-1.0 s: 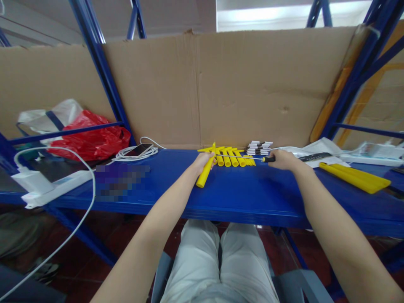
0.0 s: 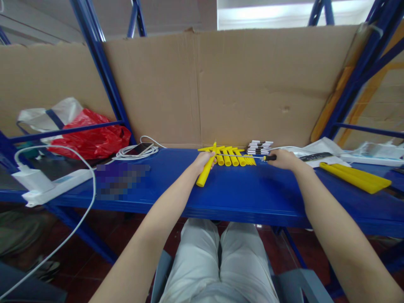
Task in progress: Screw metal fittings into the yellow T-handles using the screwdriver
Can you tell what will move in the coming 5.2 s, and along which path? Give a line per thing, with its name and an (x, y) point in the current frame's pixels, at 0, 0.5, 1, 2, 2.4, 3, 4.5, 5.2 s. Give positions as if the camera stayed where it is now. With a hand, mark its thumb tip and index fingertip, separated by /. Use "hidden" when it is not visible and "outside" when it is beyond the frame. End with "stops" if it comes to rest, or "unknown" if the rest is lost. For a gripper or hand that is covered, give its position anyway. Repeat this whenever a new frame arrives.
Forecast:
yellow T-handle: (206, 170) (206, 170) (206, 170) (206, 168) (206, 167) (206, 166) (203, 162) (203, 162)
black and yellow screwdriver: (261, 157) (260, 158) (261, 158) (261, 158) (261, 159) (258, 168) (254, 174) (254, 174)
left hand: (214, 153)/(216, 155) (214, 153)/(217, 155) (214, 153)/(216, 155) (213, 151)/(215, 153) (210, 151)/(213, 150) (207, 149)/(210, 149) (197, 145)/(199, 146) (194, 144)/(198, 143)
right hand: (268, 161)/(267, 159) (268, 162)/(267, 159) (268, 162)/(268, 158) (270, 161)/(269, 158) (269, 162)/(268, 160) (267, 172)/(264, 171) (210, 166)/(211, 167) (208, 162)/(206, 163)

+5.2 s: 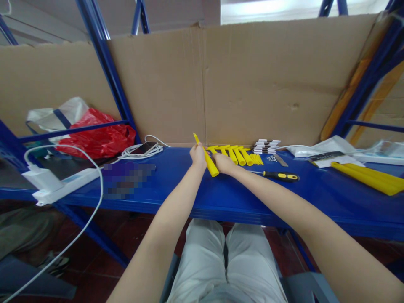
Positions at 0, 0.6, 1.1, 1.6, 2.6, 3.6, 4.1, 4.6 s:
yellow T-handle: (209, 161) (218, 162) (252, 164) (269, 164) (261, 158) (209, 160) stops
left hand: (200, 143)/(203, 142) (220, 144)/(224, 144) (259, 147)/(263, 148) (273, 151)/(277, 152) (264, 144)/(271, 146) (208, 145)/(213, 143) stops
right hand: (214, 161)/(211, 162) (275, 154)/(275, 159) (276, 158)/(276, 162) (279, 159)/(278, 162) (276, 157)/(273, 159) (255, 158)/(251, 158) (256, 158)/(254, 161) (257, 158)/(254, 161)

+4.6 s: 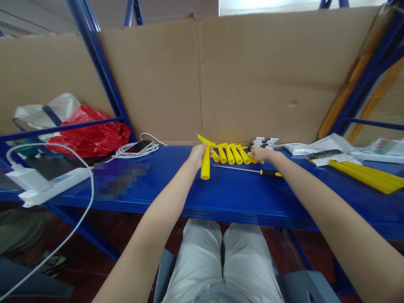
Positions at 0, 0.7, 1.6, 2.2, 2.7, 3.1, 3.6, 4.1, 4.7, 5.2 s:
black and yellow screwdriver: (258, 172) (258, 172) (258, 172) (258, 172) (258, 172) (258, 172) (258, 172) (258, 172) (258, 169) (258, 159)
left hand: (206, 144)/(211, 142) (206, 144)/(210, 142) (206, 144)/(210, 142) (209, 146)/(213, 144) (210, 146)/(214, 144) (211, 146)/(214, 144) (210, 147)/(214, 145) (214, 149)/(215, 146) stops
right hand: (254, 156)/(252, 159) (253, 156)/(252, 158) (271, 158)/(270, 162) (264, 160)/(258, 162) (255, 161)/(251, 155) (252, 162)/(248, 156) (254, 162)/(247, 158) (254, 162)/(246, 156) (267, 174)/(264, 168) (270, 161)/(267, 157)

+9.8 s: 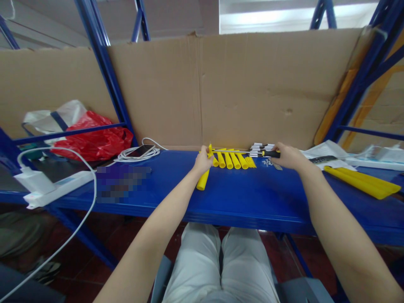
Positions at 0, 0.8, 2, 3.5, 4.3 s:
right hand: (270, 157)/(270, 151) (270, 158)/(271, 153) (270, 160)/(270, 160) stops

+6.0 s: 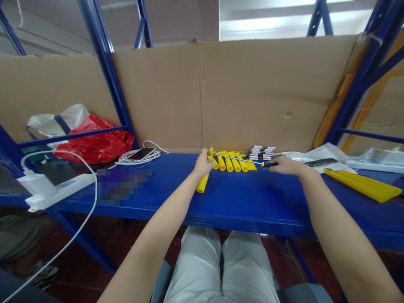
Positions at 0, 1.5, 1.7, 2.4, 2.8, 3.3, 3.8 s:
yellow T-handle: (205, 174) (205, 174) (205, 174) (206, 174) (206, 174) (208, 176) (215, 178)
black and yellow screwdriver: (259, 163) (260, 165) (260, 165) (261, 163) (261, 167) (247, 176) (242, 176)
left hand: (212, 160)/(211, 154) (212, 159)/(211, 155) (212, 159)/(211, 154) (211, 159)/(211, 154) (212, 159)/(211, 154) (216, 159)/(216, 154) (228, 166)/(231, 161)
right hand: (269, 168)/(271, 170) (270, 172)/(270, 168) (268, 172)/(268, 169) (269, 170)/(271, 166) (271, 172)/(273, 168) (255, 180)/(257, 178) (240, 174)/(239, 171)

